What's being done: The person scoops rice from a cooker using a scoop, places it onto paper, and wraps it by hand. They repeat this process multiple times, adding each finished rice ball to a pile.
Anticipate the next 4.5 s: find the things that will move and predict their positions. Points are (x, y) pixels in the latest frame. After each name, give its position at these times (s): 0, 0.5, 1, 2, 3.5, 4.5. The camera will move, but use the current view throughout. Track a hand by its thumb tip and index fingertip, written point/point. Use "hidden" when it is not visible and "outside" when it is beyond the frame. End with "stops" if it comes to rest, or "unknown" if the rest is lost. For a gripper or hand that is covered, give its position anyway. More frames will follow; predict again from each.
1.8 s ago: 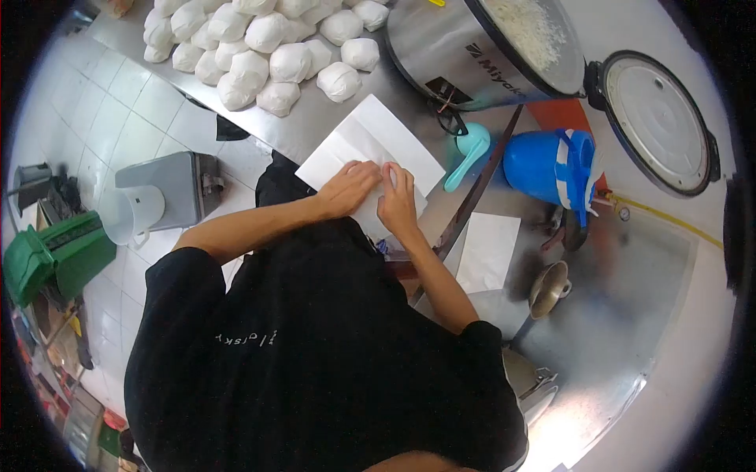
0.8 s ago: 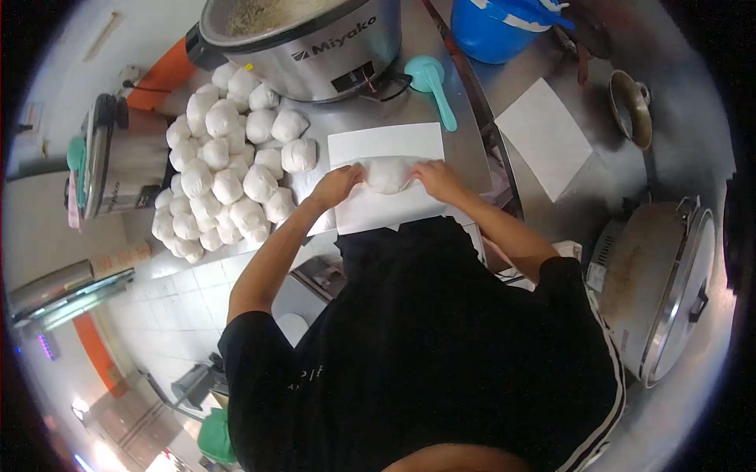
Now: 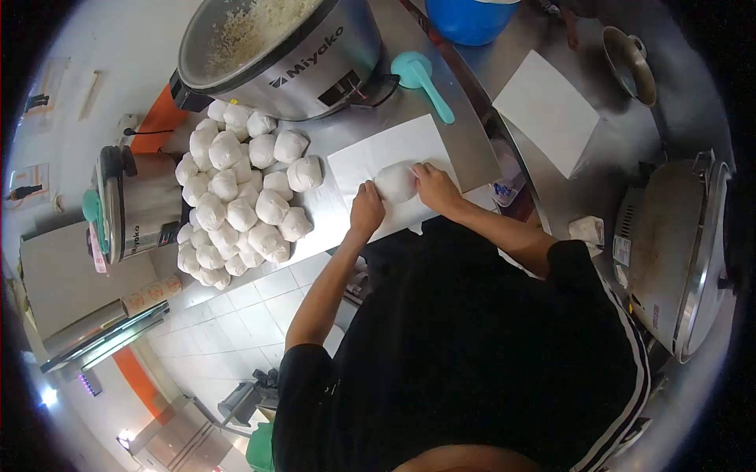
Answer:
teal rice scoop: (417, 77) (417, 77) (417, 77) (417, 77) (267, 20) (318, 38)
white paper rice wrap: (396, 183) (402, 177) (388, 168) (188, 137) (211, 119) (211, 119)
left hand: (375, 193)/(372, 189) (389, 173)/(385, 163) (369, 161)/(382, 151) (169, 135)/(184, 127) (202, 94)/(159, 64) (204, 94)/(161, 67)
right hand: (420, 180)/(417, 170) (419, 190)/(418, 179) (403, 174)/(395, 154) (320, 109)/(312, 110) (264, 21)/(272, 19) (315, 37)/(322, 37)

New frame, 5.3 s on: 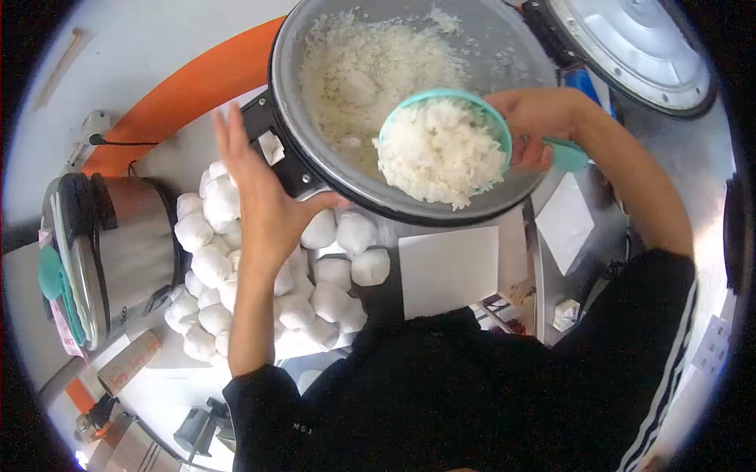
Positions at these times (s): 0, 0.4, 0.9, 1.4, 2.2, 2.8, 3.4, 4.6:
teal rice scoop: (470, 144) (514, 283) (457, 262) (497, 255) (461, 265) (453, 273) (499, 189) (488, 174)
left hand: (342, 197)/(236, 111) (437, 307)/(430, 261) (440, 298)/(428, 247) (439, 306)/(429, 266) (440, 305)/(426, 258) (432, 304)/(430, 252) (437, 325)/(431, 313) (420, 332)/(423, 325)
right hand: (488, 156)/(483, 155) (515, 292)/(506, 292) (448, 290)/(475, 264) (496, 269)/(519, 255) (478, 270)/(463, 258) (467, 281)/(451, 268) (501, 199)/(506, 177) (493, 299)/(490, 297)

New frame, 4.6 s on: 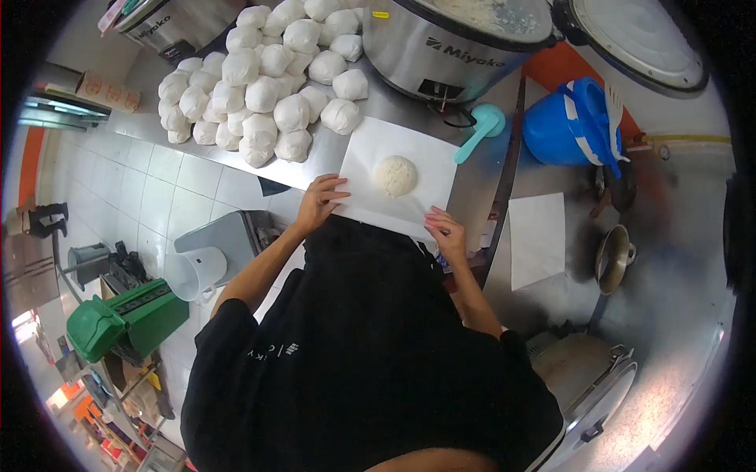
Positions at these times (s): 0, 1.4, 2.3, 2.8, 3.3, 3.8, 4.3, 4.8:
white paper rice wrap: (396, 178) (398, 169) (394, 181) (396, 174) (394, 173) (387, 165) (383, 176) (399, 182)
left hand: (339, 201)/(347, 193) (369, 145)/(370, 138) (392, 204)/(394, 182) (372, 163)/(377, 157) (370, 161)/(375, 158) (376, 155)/(373, 150) (366, 176)/(368, 172) (423, 179)/(397, 159)
right hand: (429, 225)/(427, 221) (434, 177)/(437, 154) (404, 185)/(397, 165) (420, 194)/(419, 187) (419, 194)/(421, 189) (413, 174)/(417, 169) (414, 193)/(408, 186) (414, 199)/(420, 186)

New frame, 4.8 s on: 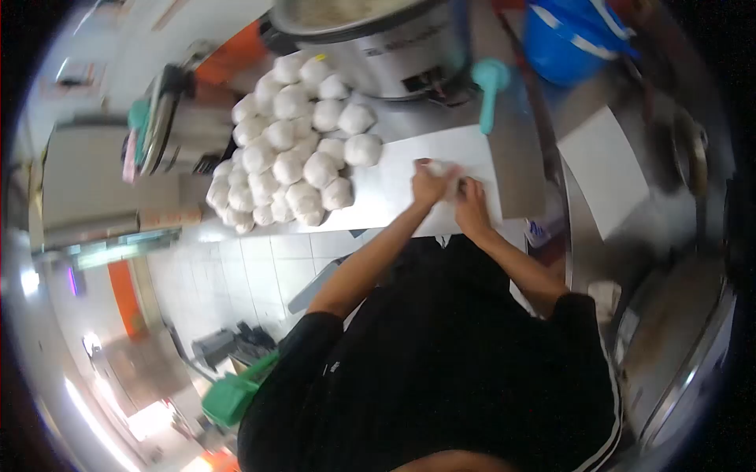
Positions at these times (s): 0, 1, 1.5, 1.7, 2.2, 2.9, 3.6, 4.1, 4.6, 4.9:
teal rice scoop: (490, 85) (493, 78) (501, 84) (527, 88) outside (379, 26) (356, 39) (385, 31) (360, 41) outside
white paper rice wrap: (443, 181) (300, 89) (324, 83) (319, 84) hidden hidden hidden hidden hidden hidden
left hand: (457, 169)/(427, 163) (288, 71)/(283, 81) (331, 76)/(320, 73) (316, 76)/(312, 70) (291, 44)/(251, 2) (292, 40)/(255, 2) (293, 43)/(260, 3) (294, 43)/(258, 3) (292, 45)/(257, 3) (291, 53)/(246, 39)
right hand: (459, 192)/(460, 177) (473, 90)/(492, 64) (496, 81)/(515, 64) (514, 83)/(538, 78) outside (386, 6)/outside (355, 27)/(361, 32) (385, 25)/(387, 29) (360, 39)/(356, 43) outside

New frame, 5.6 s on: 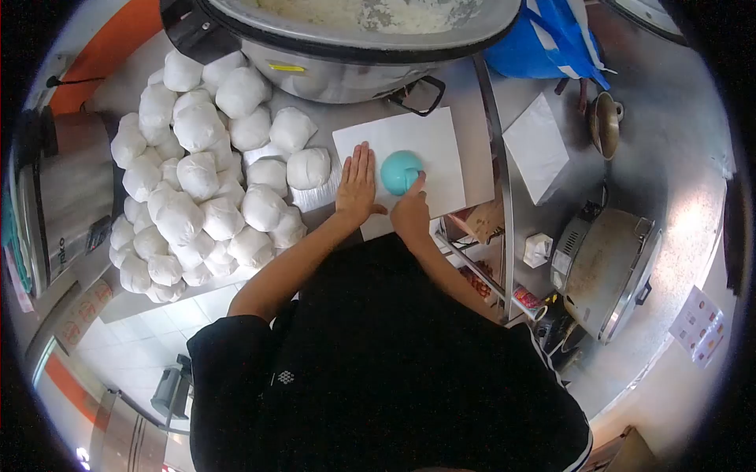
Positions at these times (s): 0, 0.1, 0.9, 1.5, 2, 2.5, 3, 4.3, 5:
teal rice scoop: (402, 173) (403, 171) (457, 81) stops
white paper rice wrap: (400, 172) (400, 172) (405, 188) (409, 193) (413, 207) (402, 217) (409, 204) (414, 224) (411, 212)
right hand: (396, 200)/(425, 171) (392, 201)/(425, 170) (459, 101)/(481, 80) (458, 188)/(454, 185) (455, 194)/(450, 184) (431, 172)/(428, 156) (431, 167)/(430, 162) (419, 208)/(409, 201) (428, 204)/(420, 198)

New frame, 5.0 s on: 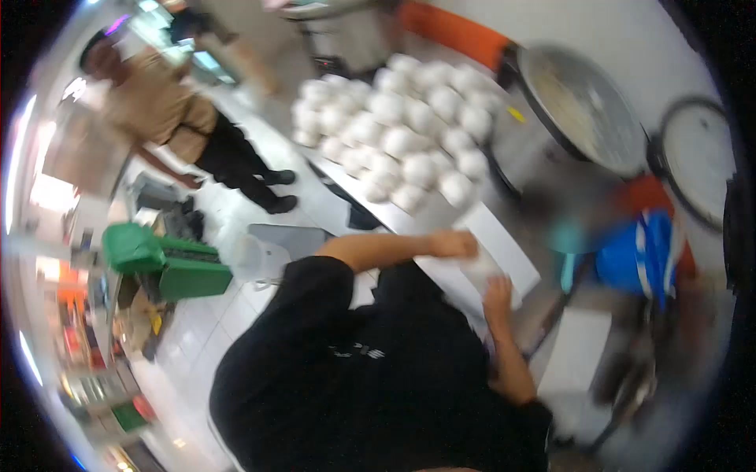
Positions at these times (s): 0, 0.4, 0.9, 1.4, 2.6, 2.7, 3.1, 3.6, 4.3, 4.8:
teal rice scoop: (568, 248) (568, 248) (568, 248) (568, 248) (568, 248) (568, 248) (567, 240) (573, 255) (664, 195) (568, 150)
white paper rice wrap: (481, 267) (479, 266) (482, 264) (479, 268) (462, 217) (435, 192) (327, 101) (419, 57) (470, 71) hidden
left hand: (467, 257)/(473, 254) (460, 266)/(463, 261) (476, 254)/(487, 242) (460, 264)/(465, 260) (460, 195)/(469, 199) (426, 172)/(436, 176) (311, 83)/(326, 85) (422, 36)/(428, 46) (488, 88)/(491, 79) (531, 99)/(518, 36)
right hand: (488, 287)/(488, 277) (488, 297)/(492, 287) (491, 280)/(503, 270) (493, 281)/(497, 282) (459, 231)/(472, 209) (458, 231)/(470, 201) (549, 269)/(571, 256) (566, 260)/(585, 259) (657, 185)/(677, 175) (581, 147)/(581, 155)

